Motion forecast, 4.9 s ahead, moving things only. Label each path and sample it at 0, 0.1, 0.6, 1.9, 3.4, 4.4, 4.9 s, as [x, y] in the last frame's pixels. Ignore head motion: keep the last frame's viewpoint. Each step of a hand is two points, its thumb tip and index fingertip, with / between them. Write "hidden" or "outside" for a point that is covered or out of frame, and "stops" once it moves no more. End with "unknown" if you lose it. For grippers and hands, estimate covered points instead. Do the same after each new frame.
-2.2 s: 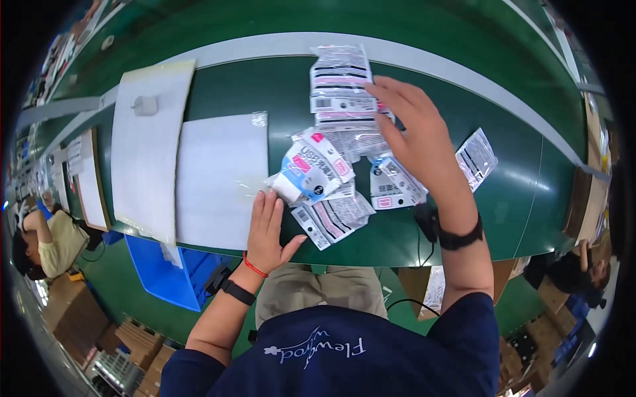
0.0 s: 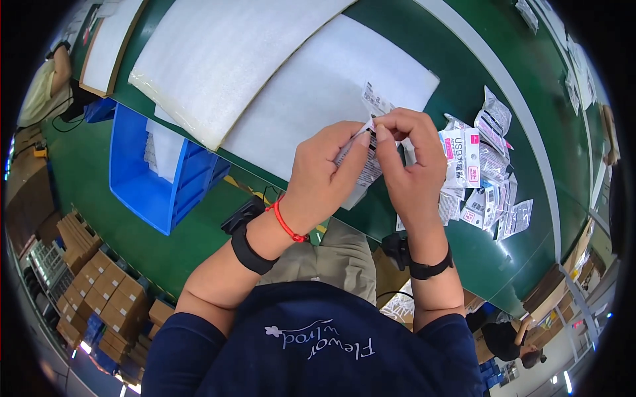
left hand: [362, 139]/[367, 137] [367, 141]/[370, 138] [368, 148]/[372, 142] [374, 156]/[371, 155] [364, 143]/[362, 136] [363, 139]/[367, 129] [378, 151]/[375, 135]
right hand: [375, 133]/[380, 124] [381, 130]/[384, 123] [387, 118]/[382, 121] [387, 125]/[383, 130] [384, 126]/[385, 119] [399, 120]/[393, 114] [391, 117]/[392, 120]

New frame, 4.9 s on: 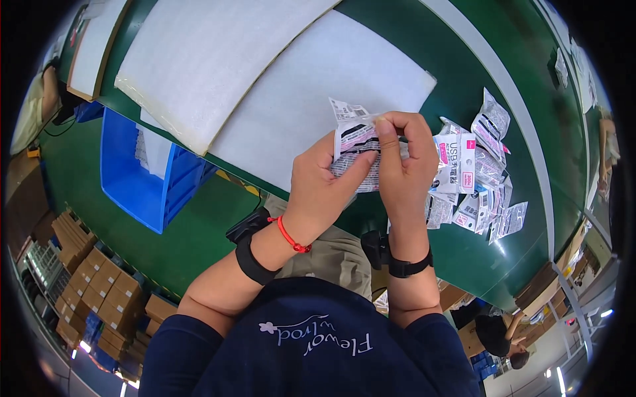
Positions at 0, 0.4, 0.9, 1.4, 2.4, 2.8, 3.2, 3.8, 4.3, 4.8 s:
printed plastic USB charger pouch: [358, 147] [356, 153] [341, 148] [349, 158] [333, 166] [332, 170] [344, 162] [343, 163] [307, 129] [275, 110]
small white USB charger: hidden hidden hidden hidden hidden hidden hidden hidden [409, 69] outside
left hand: [368, 157]/[365, 139] [368, 165]/[364, 144] [354, 159]/[351, 134] [359, 168]/[356, 138] [330, 177]/[336, 160] [334, 179]/[341, 162] [342, 192]/[337, 159] [336, 178]/[334, 162] [306, 148]/[302, 147] [280, 139]/[286, 132]
right hand: [383, 121]/[384, 124] [384, 119]/[385, 123] [384, 127]/[380, 124] [383, 124]/[382, 124] [435, 120]/[425, 111] [365, 163]/[352, 146] [378, 152]/[371, 144] [385, 164]/[377, 133] [411, 87]/[426, 48] outside

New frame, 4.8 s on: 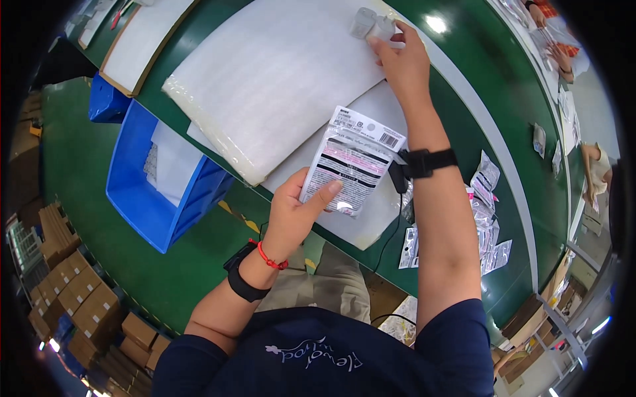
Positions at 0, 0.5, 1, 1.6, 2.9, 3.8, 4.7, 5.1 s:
printed plastic USB charger pouch: [351, 162] [375, 168] [430, 205] [508, 265] stops
printed plastic USB charger pouch: [458, 213] [458, 213] [458, 213] [458, 213] [458, 213] [456, 219] [432, 195] [440, 201]
left hand: [336, 184]/[336, 178] [356, 187]/[358, 175] [426, 191]/[427, 190] [427, 205]/[430, 191] [406, 222]/[420, 191] [436, 229]/[443, 193] [409, 198]/[412, 186] [416, 199]/[423, 190]
right hand: [378, 40]/[397, 28] [400, 169]/[401, 137] [460, 212]/[467, 191] [498, 270]/[507, 270] [502, 245]/[514, 238] [468, 221]/[462, 224] [450, 212]/[454, 206] [437, 208]/[444, 195]

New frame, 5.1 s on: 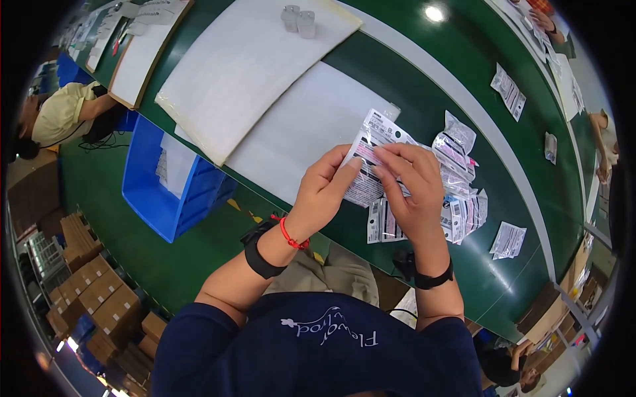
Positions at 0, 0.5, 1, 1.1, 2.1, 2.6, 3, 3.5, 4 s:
printed plastic USB charger pouch: [376, 159] [378, 175] [426, 245] [443, 256] [457, 264] [447, 268] [438, 275] [433, 273] [442, 260]
left hand: [354, 162]/[366, 153] [369, 171]/[375, 155] [426, 258]/[444, 242] [432, 280]/[447, 265] [448, 310]/[454, 291] [440, 316]/[448, 300] [441, 315]/[447, 298] [441, 306]/[452, 282] [447, 299]/[446, 282]
right hand: [382, 170]/[382, 153] [391, 164]/[393, 150] [466, 246]/[480, 232] [473, 280]/[491, 274] [467, 300]/[485, 302] [471, 293]/[477, 298] [467, 306]/[478, 303] [462, 297]/[478, 294] [467, 292]/[480, 294]

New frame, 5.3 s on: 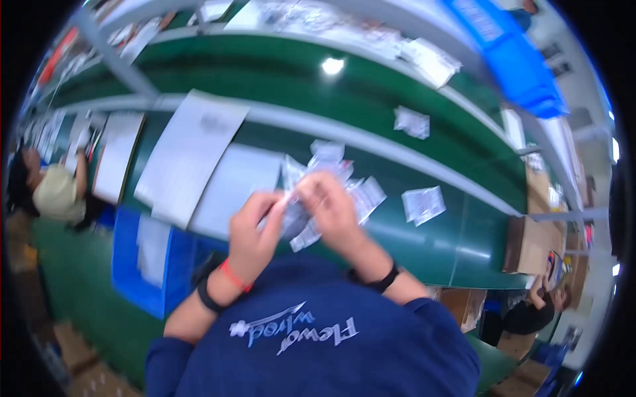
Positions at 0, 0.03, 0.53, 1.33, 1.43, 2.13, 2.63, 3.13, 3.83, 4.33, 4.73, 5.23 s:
printed plastic USB charger pouch: [292, 197] [291, 196] [295, 200] [292, 192] [294, 194] [288, 194] [307, 204] [288, 196] [305, 203] [291, 200] [288, 200] [296, 204]
left hand: [283, 204]/[284, 201] [279, 204]/[280, 202] [283, 206]/[283, 201] [299, 198]/[288, 200] [300, 200]/[290, 202] [292, 199]/[280, 206] [308, 213]/[296, 214] [300, 199]/[301, 188] [314, 218]/[309, 210] [299, 203]/[297, 193] [298, 210]/[293, 197] [298, 215]/[296, 202]
right hand: [304, 190]/[303, 192] [299, 195]/[298, 194] [303, 187]/[304, 187] [302, 185]/[302, 181] [304, 183]/[305, 181] [314, 182]/[308, 180] [315, 181]/[315, 182] [317, 185]/[312, 177] [324, 181]/[323, 182] [319, 191]/[319, 182] [310, 189]/[313, 187] [319, 186]/[318, 181]

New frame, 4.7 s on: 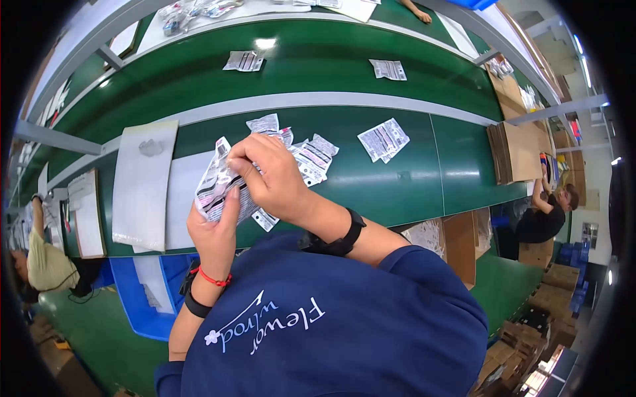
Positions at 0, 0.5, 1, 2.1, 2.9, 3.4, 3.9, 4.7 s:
printed plastic USB charger pouch: [221, 184] [230, 185] [230, 185] [233, 187] [253, 195] [258, 193] [242, 194] [157, 213]
small white USB charger: hidden hidden hidden hidden hidden hidden [255, 163] [166, 158]
left hand: [235, 190]/[227, 179] [238, 194]/[232, 182] [236, 188]/[233, 175] [245, 202]/[244, 180] [261, 215]/[249, 192] [261, 210]/[256, 197] [243, 207]/[241, 198] [153, 229]/[162, 222]
right hand: [236, 165]/[238, 161] [243, 158]/[240, 153] [252, 166]/[248, 156] [276, 136]/[266, 134] [264, 170]/[252, 166] [281, 182]/[266, 174] [268, 175]/[252, 160] [167, 168]/[163, 153]

